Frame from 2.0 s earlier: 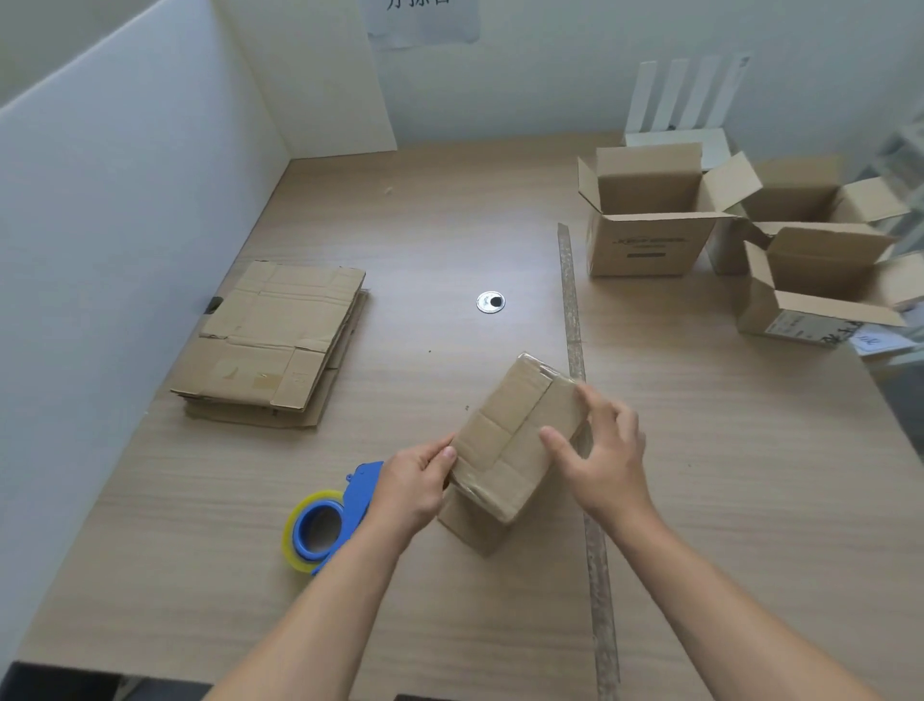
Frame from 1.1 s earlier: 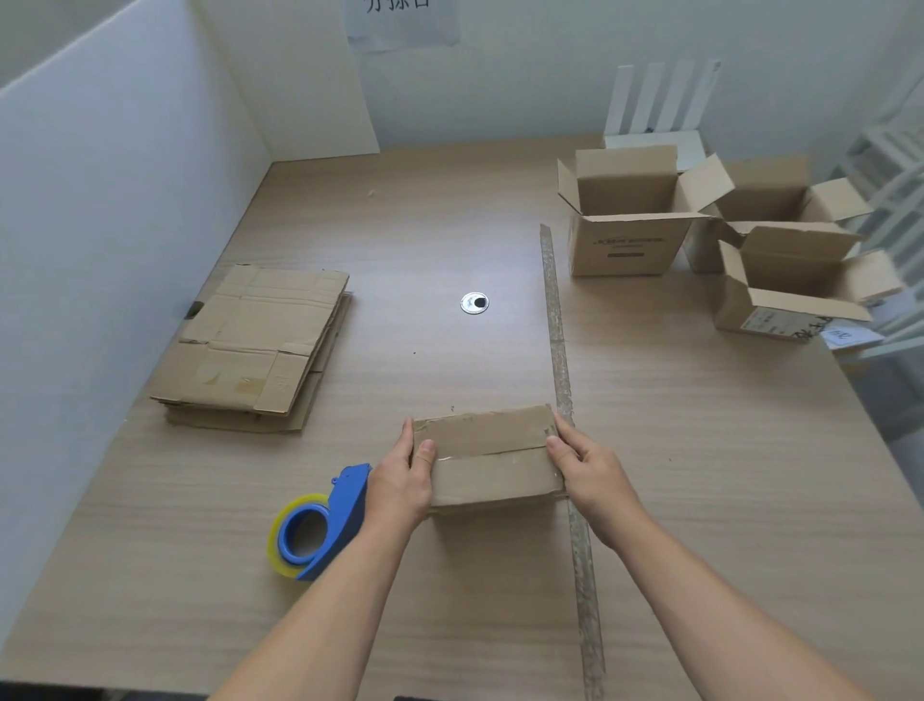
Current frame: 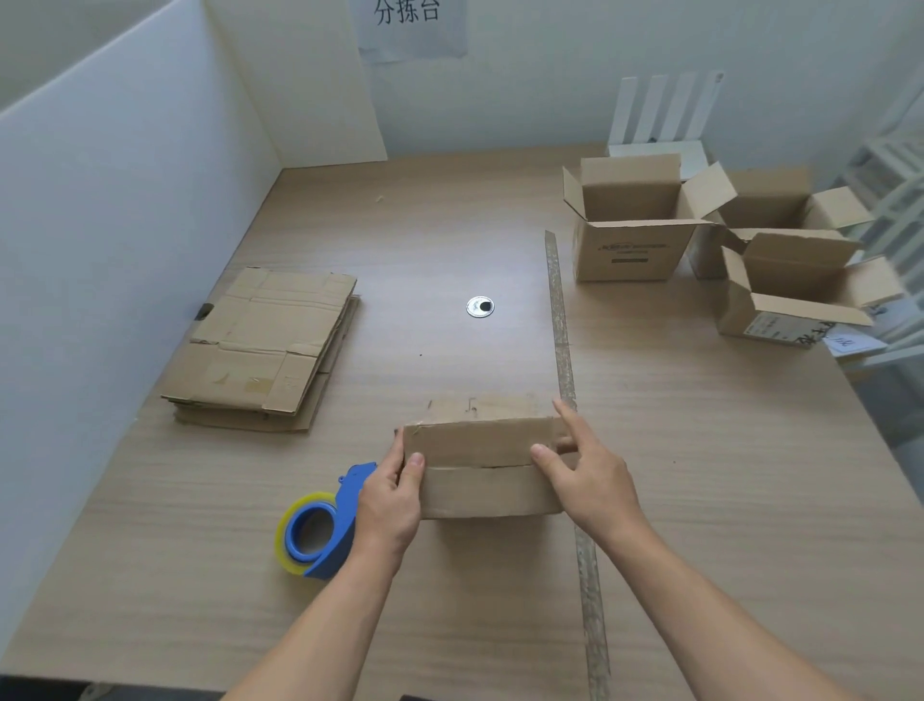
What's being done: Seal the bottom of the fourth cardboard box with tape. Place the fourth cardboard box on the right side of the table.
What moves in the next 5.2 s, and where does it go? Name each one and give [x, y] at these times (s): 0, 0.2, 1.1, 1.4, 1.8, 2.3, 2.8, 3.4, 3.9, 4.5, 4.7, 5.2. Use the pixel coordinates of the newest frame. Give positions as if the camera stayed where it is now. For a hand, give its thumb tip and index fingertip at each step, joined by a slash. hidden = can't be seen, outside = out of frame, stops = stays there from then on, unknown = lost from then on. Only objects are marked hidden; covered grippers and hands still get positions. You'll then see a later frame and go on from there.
small cardboard box with red print: [485, 463] [487, 455] [481, 463] [487, 475] [477, 464] [476, 466] [474, 463] [473, 462] [477, 467] [486, 430] [477, 436] [485, 453]
left hand: [416, 455]/[404, 428] [423, 464]/[412, 430] [426, 462]/[416, 425] [420, 458]/[410, 426] [429, 505]/[410, 444] [439, 458]/[418, 454] [417, 454]/[424, 466] [445, 443]/[416, 460] [399, 449]/[410, 478] [421, 441]/[415, 425] [433, 456]/[430, 425] [448, 483]/[431, 470]
right hand: [537, 445]/[550, 400] [541, 450]/[550, 408] [530, 449]/[518, 415] [537, 434]/[550, 398] [541, 468]/[537, 428] [505, 452]/[538, 441] [508, 444]/[529, 436] [494, 445]/[527, 448] [532, 440]/[528, 464] [542, 457]/[540, 424] [531, 466]/[543, 421] [529, 474]/[548, 438]

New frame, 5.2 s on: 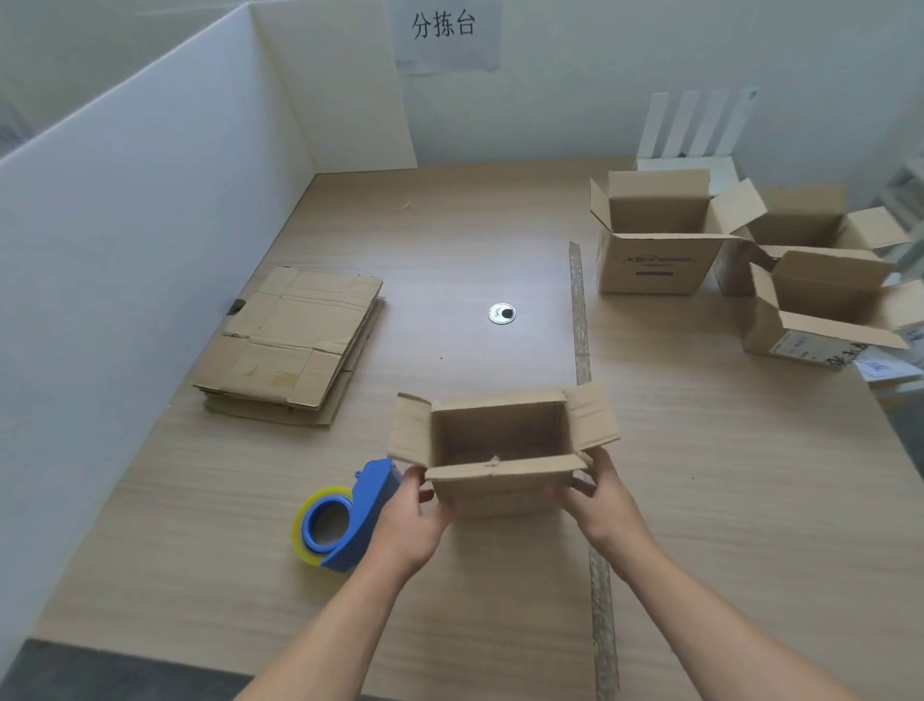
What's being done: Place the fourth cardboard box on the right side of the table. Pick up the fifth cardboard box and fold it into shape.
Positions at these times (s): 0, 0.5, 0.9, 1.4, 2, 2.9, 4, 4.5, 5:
small cardboard box with red print: [502, 455] [504, 458] [509, 455] [499, 451] [505, 463] [573, 446] [655, 305] [674, 296] [672, 306]
left hand: [465, 483]/[448, 470] [366, 479]/[366, 450] [455, 431]/[461, 409] [445, 394]/[435, 396] [449, 419]/[438, 405] [494, 390]/[501, 373] [554, 295]/[543, 287] [500, 308]/[494, 302] [324, 335]/[322, 329]
right hand: [546, 480]/[566, 445] [628, 447]/[628, 427] [494, 490]/[493, 465] [510, 532]/[500, 489] [496, 512]/[490, 479] [541, 483]/[543, 468] [657, 313]/[654, 307] [590, 281]/[588, 270] [383, 328]/[398, 327]

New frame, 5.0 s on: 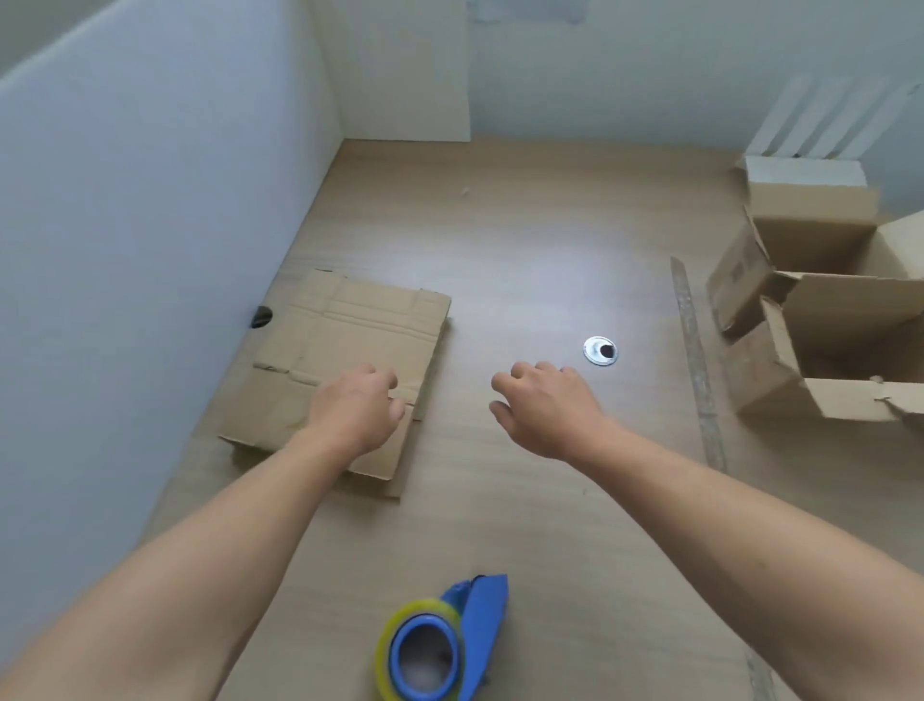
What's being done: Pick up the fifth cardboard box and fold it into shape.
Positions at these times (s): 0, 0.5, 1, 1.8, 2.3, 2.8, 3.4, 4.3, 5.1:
cardboard box with handwritten shipping label: [341, 364] [341, 364] [338, 378] [402, 383] [579, 448] [608, 505] [694, 622] [773, 681] [765, 641]
left hand: [402, 391]/[394, 377] [323, 462]/[317, 426] [305, 515]/[296, 455] [351, 469]/[324, 399] [493, 576]/[447, 490] [522, 608]/[375, 460] outside/[545, 597] outside outside/[644, 652]
right hand: [492, 396]/[504, 389] [364, 441]/[370, 402] [360, 500]/[342, 444] [520, 447]/[473, 403] [790, 605]/[768, 574] outside/[819, 686] outside outside outside

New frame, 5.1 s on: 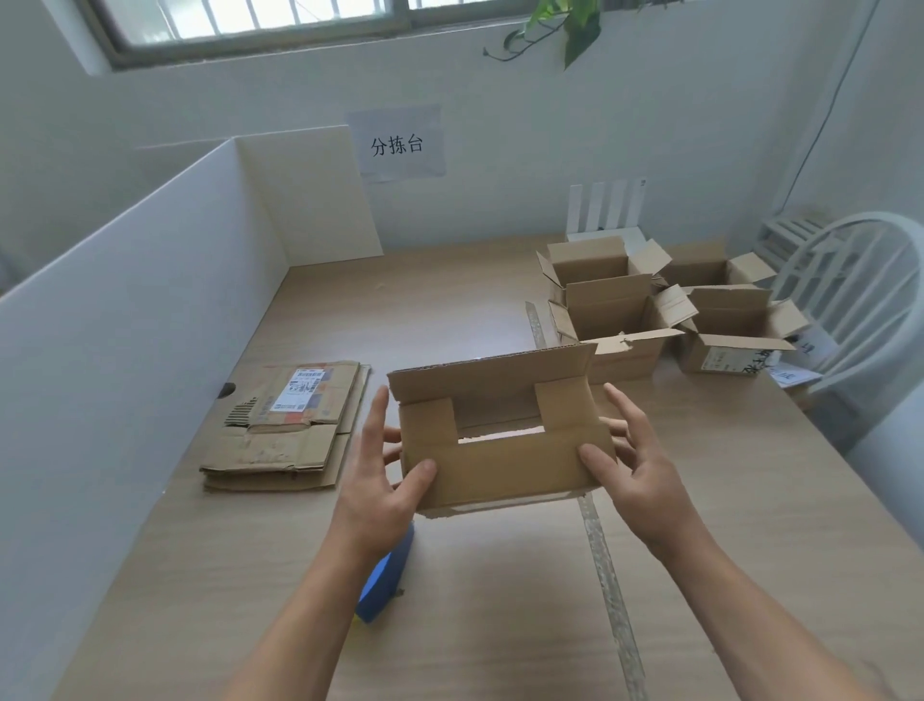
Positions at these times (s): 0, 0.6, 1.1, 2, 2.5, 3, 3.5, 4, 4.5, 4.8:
cardboard box with handwritten shipping label: [501, 432] [513, 456] [511, 485] [534, 495] [537, 460] [503, 500] [515, 493] [510, 520] [499, 589] [483, 591]
left hand: [431, 462]/[384, 384] [432, 448]/[421, 424] [437, 470]/[437, 452] [426, 513]/[414, 482] [508, 539]/[507, 504] [492, 630]/[477, 594] [434, 528]/[451, 535] [430, 551]/[410, 560] [414, 611]/[385, 603] [394, 627]/[376, 598]
right hand: [582, 448]/[602, 388] [590, 447]/[612, 385] [540, 525]/[552, 438] [592, 491]/[595, 488] [595, 478]/[617, 445] [540, 519]/[545, 472] [574, 516]/[572, 464] [550, 536]/[552, 490] [546, 636]/[529, 569] [523, 638]/[519, 576]

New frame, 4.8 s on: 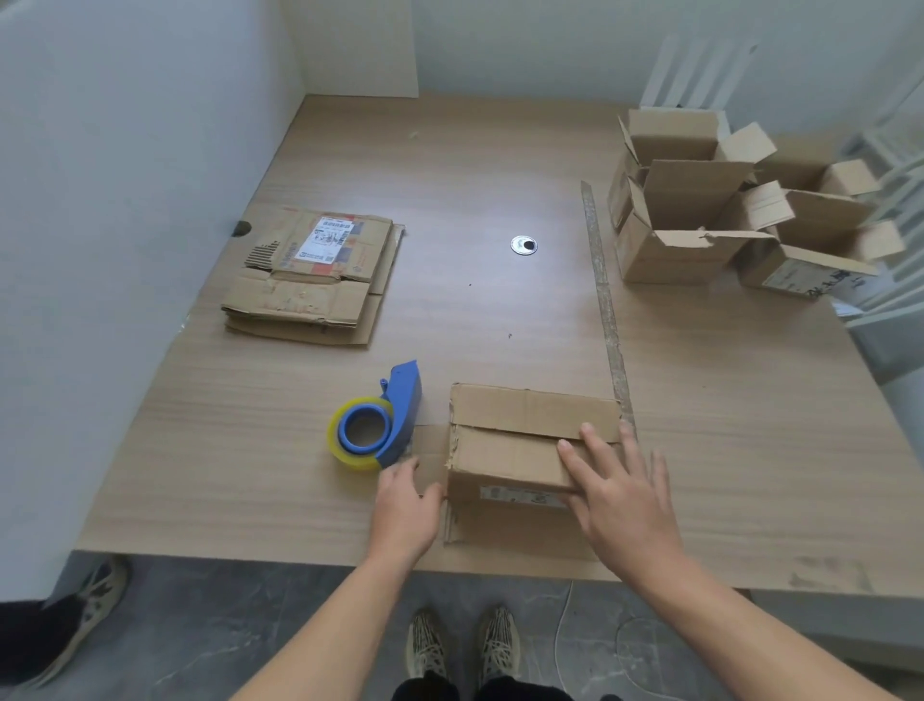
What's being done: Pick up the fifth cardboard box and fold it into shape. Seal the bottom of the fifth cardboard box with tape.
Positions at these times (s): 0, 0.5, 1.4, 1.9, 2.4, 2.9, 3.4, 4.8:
blue tape dispenser with yellowish roll: [377, 419] [377, 419] [364, 410] [363, 415] [367, 418] [445, 390] [506, 403] [528, 406]
left hand: [436, 480]/[415, 454] [496, 458]/[478, 427] [405, 430]/[393, 385] [390, 444]/[390, 392] [397, 426]/[386, 380] [435, 434]/[475, 400] [481, 449]/[525, 428] [496, 444]/[536, 415]
right hand: [563, 505]/[565, 453] [538, 475]/[549, 440] [503, 461]/[519, 419] [508, 458]/[514, 418] [517, 464]/[513, 423] [551, 441]/[549, 390] [556, 431]/[562, 437] [628, 426]/[649, 456]

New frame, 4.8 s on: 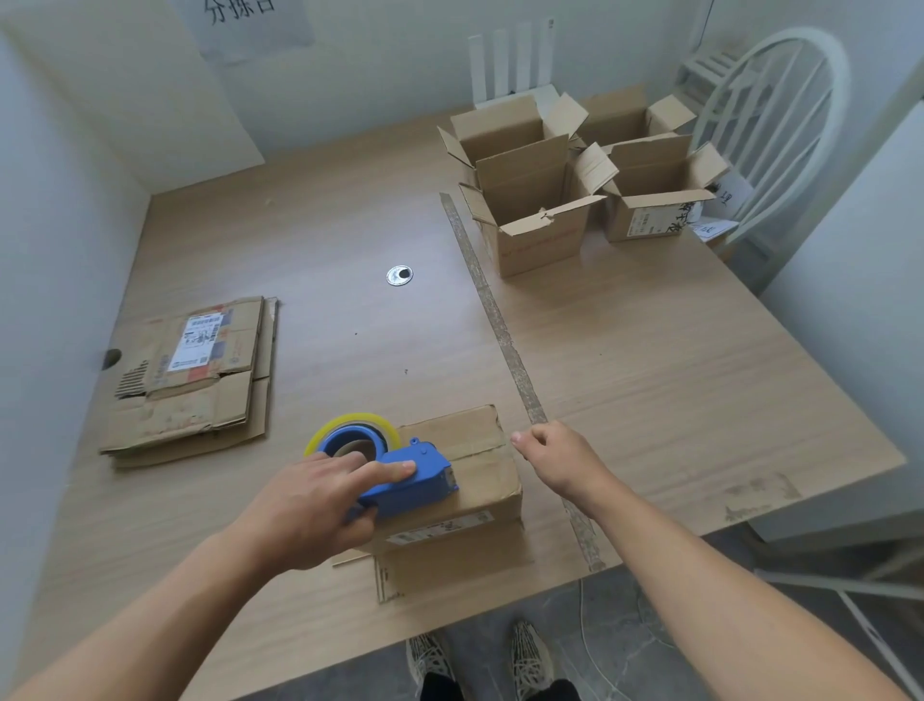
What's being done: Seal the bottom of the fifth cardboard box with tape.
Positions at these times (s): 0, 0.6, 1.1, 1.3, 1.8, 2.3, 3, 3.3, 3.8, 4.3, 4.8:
cardboard box with handwritten shipping label: [445, 491] [446, 490] [426, 500] [420, 506] [419, 500] [414, 504] [408, 503] [409, 504] [377, 508] [387, 508] [376, 511]
blue tape dispenser with yellowish roll: [381, 465] [381, 464] [376, 473] [343, 480] [246, 513] [247, 520] [191, 561] [202, 566] [219, 568] [222, 569] [234, 565]
left hand: [369, 511]/[406, 464] [376, 510]/[408, 461] [368, 490]/[399, 440] [337, 481]/[374, 426] [256, 496]/[294, 460] [268, 497]/[287, 468] [195, 545]/[239, 500] [211, 547]/[250, 508] [235, 549]/[257, 515] [238, 551]/[258, 515] [242, 547]/[275, 505]
right hand: [515, 432]/[540, 456] [499, 430]/[501, 446] [496, 447]/[500, 429] [493, 444]/[495, 431] [496, 446]/[500, 427] [456, 436]/[490, 435] [454, 437]/[493, 427] [456, 437]/[494, 427] [336, 529]/[387, 462] [313, 568]/[349, 509] [307, 570]/[348, 493]

